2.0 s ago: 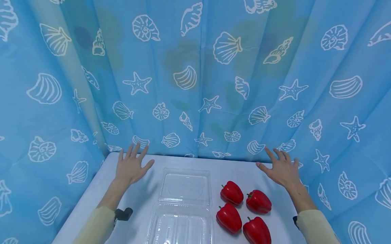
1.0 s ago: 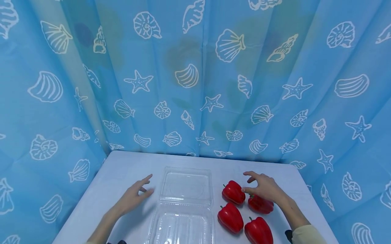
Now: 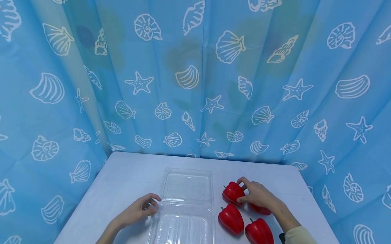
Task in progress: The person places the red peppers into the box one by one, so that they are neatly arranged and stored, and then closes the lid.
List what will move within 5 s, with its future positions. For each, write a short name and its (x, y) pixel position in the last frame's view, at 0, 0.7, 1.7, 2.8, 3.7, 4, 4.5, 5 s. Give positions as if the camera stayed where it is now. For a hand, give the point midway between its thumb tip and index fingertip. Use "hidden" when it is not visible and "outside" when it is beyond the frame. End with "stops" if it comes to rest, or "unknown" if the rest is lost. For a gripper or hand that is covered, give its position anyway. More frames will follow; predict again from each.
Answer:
red bell pepper: (234, 194) (234, 193) (234, 187) (222, 186) (206, 204) (201, 209) (200, 213) (199, 217)
right hand: (240, 191) (239, 191) (240, 187) (230, 185) (215, 200) (210, 205) (208, 210) (205, 213)

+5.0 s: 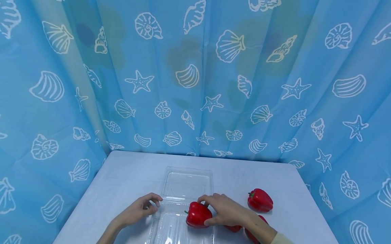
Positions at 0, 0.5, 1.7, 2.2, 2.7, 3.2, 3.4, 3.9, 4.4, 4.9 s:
red bell pepper: (233, 228) (233, 228) (233, 228) (233, 228) (233, 228) (233, 228) (233, 228) (232, 220) (232, 217) (231, 211)
right hand: (205, 211) (203, 216) (205, 214) (207, 210) (223, 204) (232, 206) (232, 208) (232, 210) (232, 206) (231, 200)

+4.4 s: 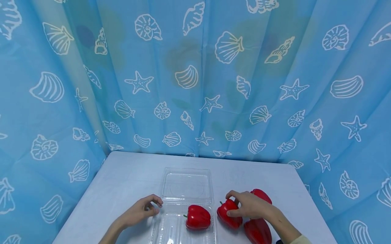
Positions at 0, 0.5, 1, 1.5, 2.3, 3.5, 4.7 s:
red bell pepper: (230, 213) (229, 208) (226, 205) (221, 207) (212, 219) (201, 235) (199, 238)
right hand: (231, 206) (230, 200) (227, 197) (223, 199) (214, 208) (204, 230) (201, 236)

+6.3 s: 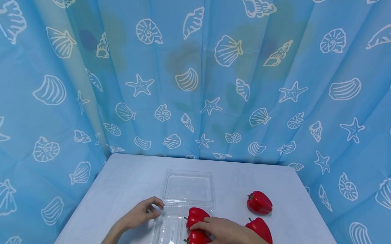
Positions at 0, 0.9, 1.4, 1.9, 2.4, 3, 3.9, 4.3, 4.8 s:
right hand: (202, 237) (208, 225) (217, 209) (228, 199) (239, 193) (254, 195) (256, 198) (254, 197) (252, 195)

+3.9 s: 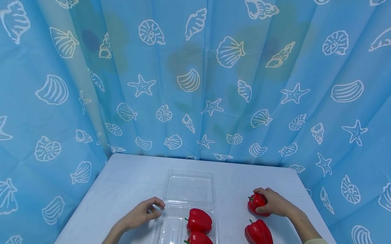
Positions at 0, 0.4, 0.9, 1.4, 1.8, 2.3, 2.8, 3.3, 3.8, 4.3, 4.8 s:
red bell pepper: (259, 204) (258, 203) (255, 202) (252, 200) (250, 199) (247, 197) (243, 197) (239, 196) (236, 195) (234, 193) (233, 193)
right hand: (256, 199) (255, 198) (253, 197) (251, 195) (249, 194) (244, 192) (240, 190) (237, 189) (234, 188) stops

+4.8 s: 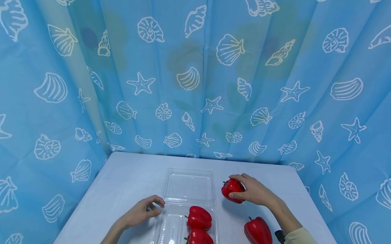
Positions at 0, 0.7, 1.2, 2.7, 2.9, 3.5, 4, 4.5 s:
red bell pepper: (233, 190) (230, 191) (228, 190) (221, 189) (219, 189) (213, 190) (208, 191) (203, 192)
right hand: (232, 186) (229, 186) (227, 186) (221, 184) (219, 185) (213, 186) (208, 186) (204, 188)

